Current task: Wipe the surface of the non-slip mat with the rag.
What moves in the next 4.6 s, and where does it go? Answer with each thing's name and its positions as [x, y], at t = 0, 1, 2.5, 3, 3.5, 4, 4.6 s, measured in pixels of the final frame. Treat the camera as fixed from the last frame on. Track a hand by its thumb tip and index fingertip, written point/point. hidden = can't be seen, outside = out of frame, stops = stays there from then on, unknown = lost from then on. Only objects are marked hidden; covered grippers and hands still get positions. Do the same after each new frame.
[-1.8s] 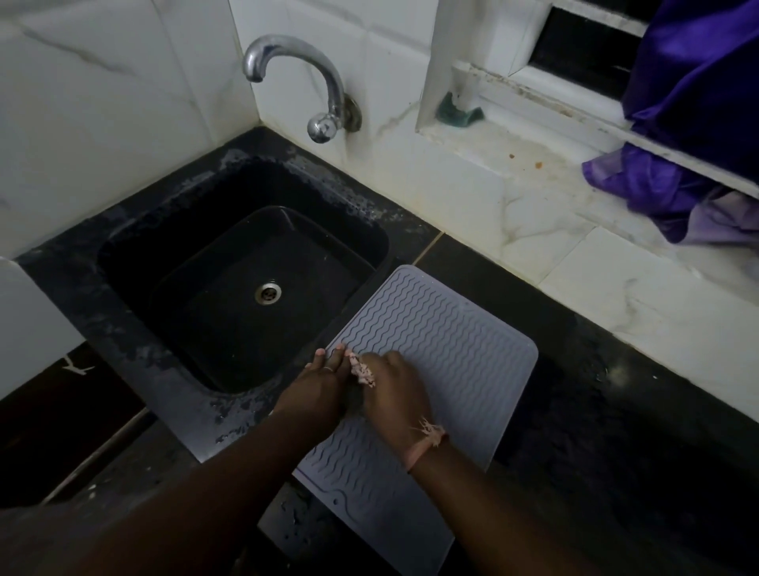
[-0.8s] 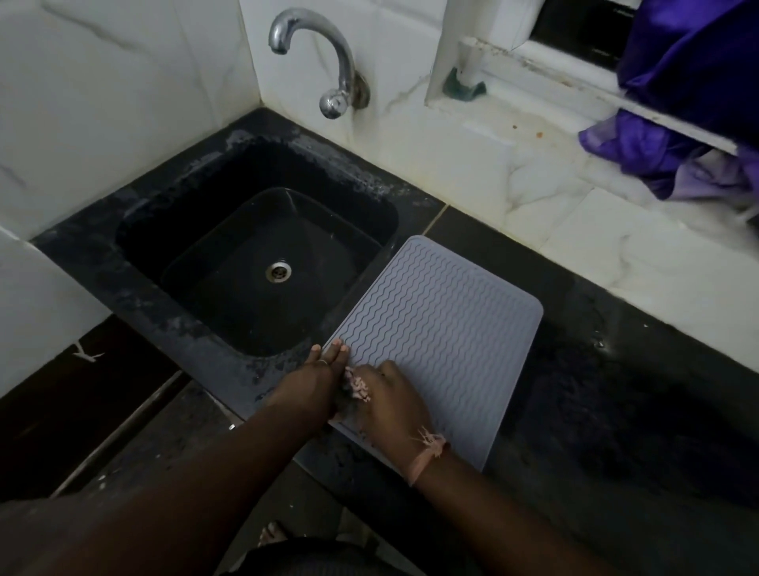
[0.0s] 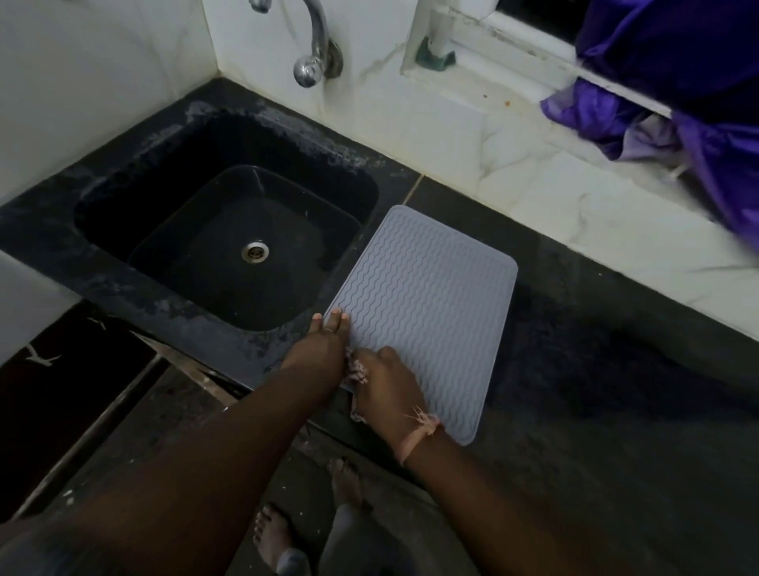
pink checked rag: [357, 374] [378, 309] [427, 212] [417, 263] [446, 229] [415, 289] [421, 275]
left hand: [335, 360]/[343, 309] [374, 331]/[356, 290] [386, 323]/[370, 259] [388, 323]/[370, 259] [385, 350]/[379, 286] [386, 356]/[380, 287] [367, 374]/[358, 307]
right hand: [354, 377]/[351, 366] [383, 321]/[373, 304] [430, 209]/[430, 210] [419, 269]/[412, 257] [451, 226]/[450, 224] [418, 298]/[417, 291] [426, 282]/[425, 286]

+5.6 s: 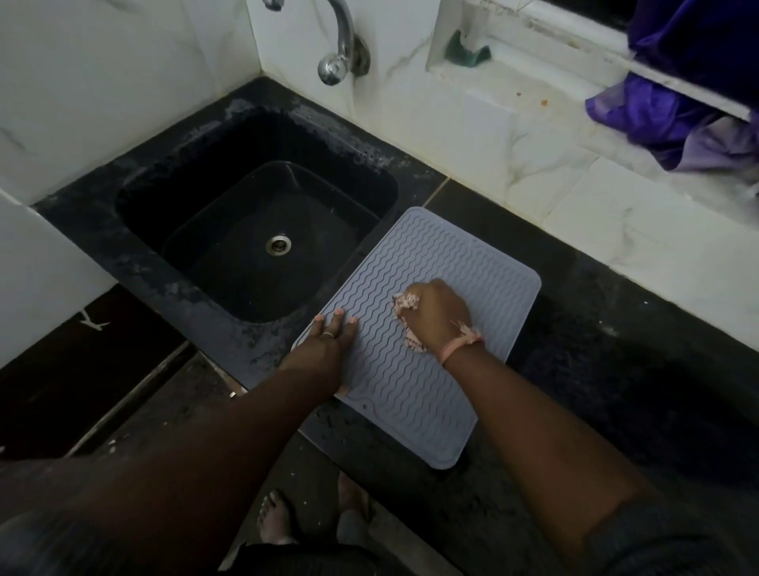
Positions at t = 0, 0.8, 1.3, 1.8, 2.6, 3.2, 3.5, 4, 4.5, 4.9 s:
pink checked rag: [406, 308] [395, 338] [376, 357] [411, 314] [420, 306] [414, 318] [429, 292] [453, 244] [453, 252] [468, 232]
left hand: [336, 382]/[353, 314] [331, 381]/[353, 314] [359, 370]/[360, 304] [356, 383]/[372, 302] [380, 362]/[383, 282] [409, 332]/[403, 257] [403, 339]/[402, 261] [409, 327]/[406, 261] [413, 314]/[412, 246] [413, 313]/[412, 247]
right hand: [402, 306]/[408, 307] [388, 336]/[393, 338] [374, 355]/[372, 355] [407, 314]/[409, 308] [421, 302]/[421, 297] [410, 322]/[409, 311] [427, 291]/[427, 282] [455, 242]/[457, 235] [457, 248]/[455, 242] [471, 223]/[476, 227]

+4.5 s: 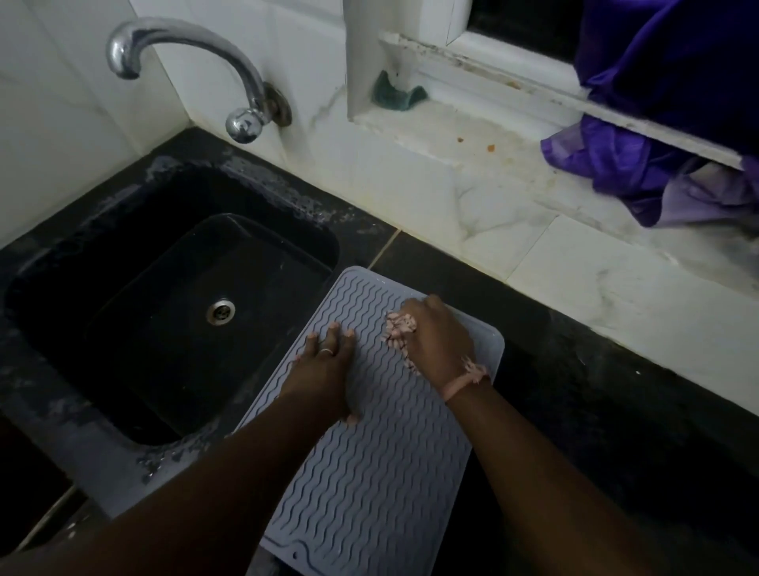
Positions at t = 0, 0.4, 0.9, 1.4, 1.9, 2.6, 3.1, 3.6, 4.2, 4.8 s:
pink checked rag: [400, 329] [416, 303] [413, 313] [381, 403] [393, 356] [334, 495] [367, 405] [301, 533] [355, 437] [333, 466]
left hand: [353, 413]/[350, 325] [352, 412]/[351, 326] [365, 439]/[380, 348] [352, 442]/[376, 353] [337, 407]/[384, 332] [339, 407]/[382, 331] [334, 424]/[372, 362] [340, 418]/[365, 362] [307, 428]/[320, 386] [310, 430]/[328, 390]
right hand: [404, 325]/[402, 316] [418, 294]/[425, 296] [423, 328]/[414, 305] [374, 417]/[367, 405] [398, 369]/[388, 350] [340, 510]/[325, 481] [375, 420]/[365, 396] [281, 542]/[291, 518] [362, 457]/[358, 432] [348, 487]/[335, 459]

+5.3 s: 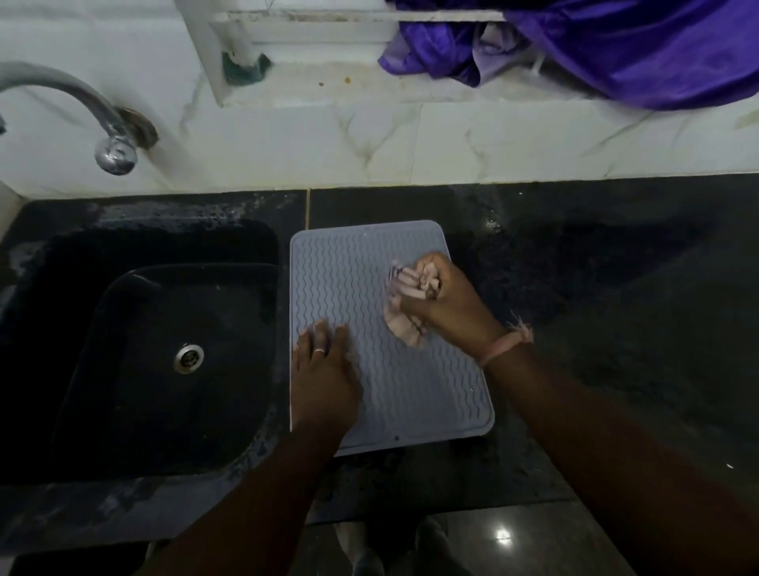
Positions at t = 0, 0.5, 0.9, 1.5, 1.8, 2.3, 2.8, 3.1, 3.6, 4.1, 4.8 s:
pink checked rag: [410, 299] [405, 362] [392, 299] [415, 382] [389, 350] [386, 398] [416, 446] [485, 363] [424, 318] [454, 391] [458, 422]
left hand: [346, 354]/[338, 326] [361, 370]/[356, 340] [371, 376]/[361, 329] [349, 390]/[361, 329] [348, 386]/[354, 328] [345, 406]/[326, 360] [369, 410]/[350, 370] [429, 427]/[402, 371] [434, 441]/[396, 358] [437, 440]/[396, 357] [428, 436]/[392, 358]
right hand: [399, 304]/[415, 286] [389, 378]/[420, 347] [397, 309]/[387, 296] [403, 414]/[383, 387] [404, 350]/[388, 351] [405, 412]/[380, 385] [435, 451]/[409, 454] [495, 369]/[471, 366] [447, 331]/[427, 325] [463, 401]/[462, 407] [465, 436]/[454, 429]

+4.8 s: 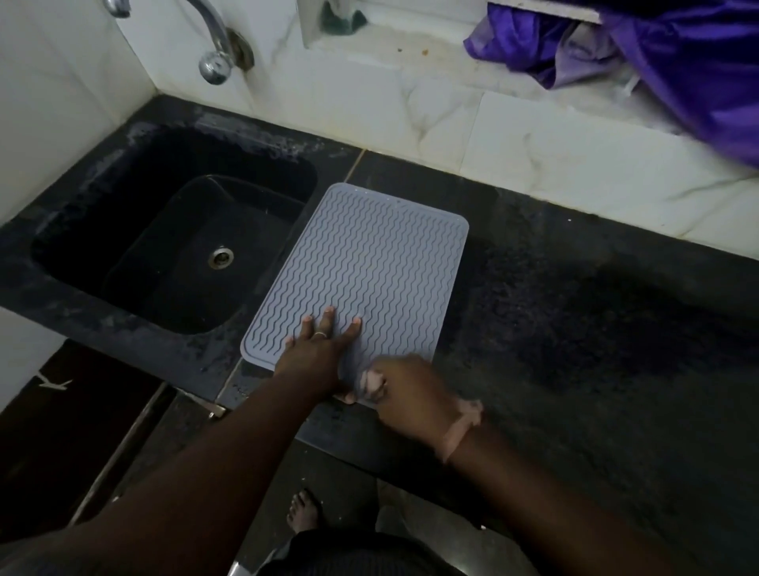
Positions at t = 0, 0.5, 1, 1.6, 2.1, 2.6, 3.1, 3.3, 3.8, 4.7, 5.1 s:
pink checked rag: [374, 384] [376, 380] [411, 350] [377, 387] [368, 333] [415, 245] [383, 286] [387, 281] [408, 211] [389, 222] [377, 274]
left hand: [355, 392]/[356, 313] [352, 392]/[356, 312] [374, 402]/[373, 315] [370, 393]/[370, 312] [371, 354]/[345, 285] [368, 361]/[347, 282] [384, 330]/[352, 255] stops
right hand: [373, 397]/[368, 388] [384, 389]/[371, 375] [422, 353]/[414, 357] [383, 397]/[372, 393] [373, 347]/[361, 325] [422, 250]/[411, 242] [380, 321]/[370, 284] [400, 287]/[380, 278] [421, 227]/[402, 209] [403, 223]/[388, 219] [373, 274]/[372, 273]

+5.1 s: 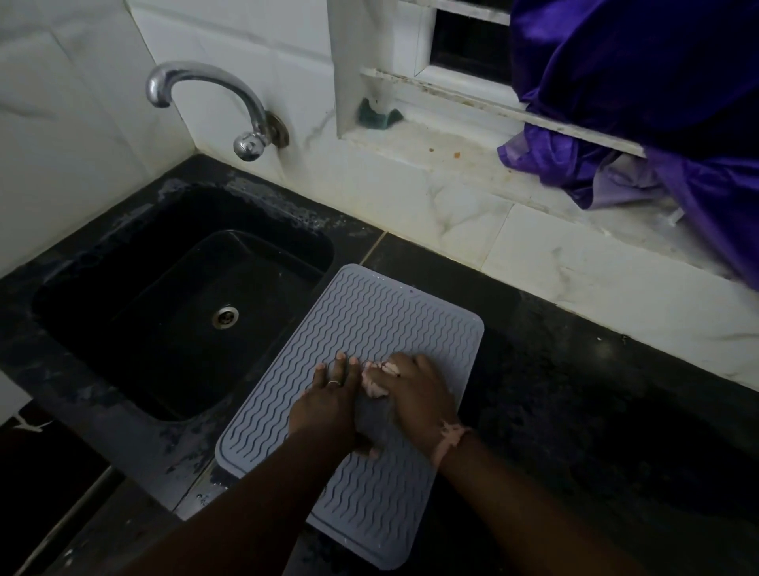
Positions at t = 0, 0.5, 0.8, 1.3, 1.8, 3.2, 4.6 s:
pink checked rag: [378, 379] [400, 307] [356, 387] [403, 354] [340, 494] [383, 472] [429, 354]
left hand: [372, 449]/[353, 352] [323, 410]/[336, 337] [326, 419]/[337, 342] [310, 412]/[339, 344] [312, 420]/[340, 343] [374, 431]/[390, 374] [387, 383]/[395, 319]
right hand: [374, 382]/[373, 374] [405, 320]/[400, 302] [360, 398]/[351, 381] [414, 370]/[402, 345] [346, 507]/[328, 486] [390, 487]/[382, 458] [430, 381]/[435, 347]

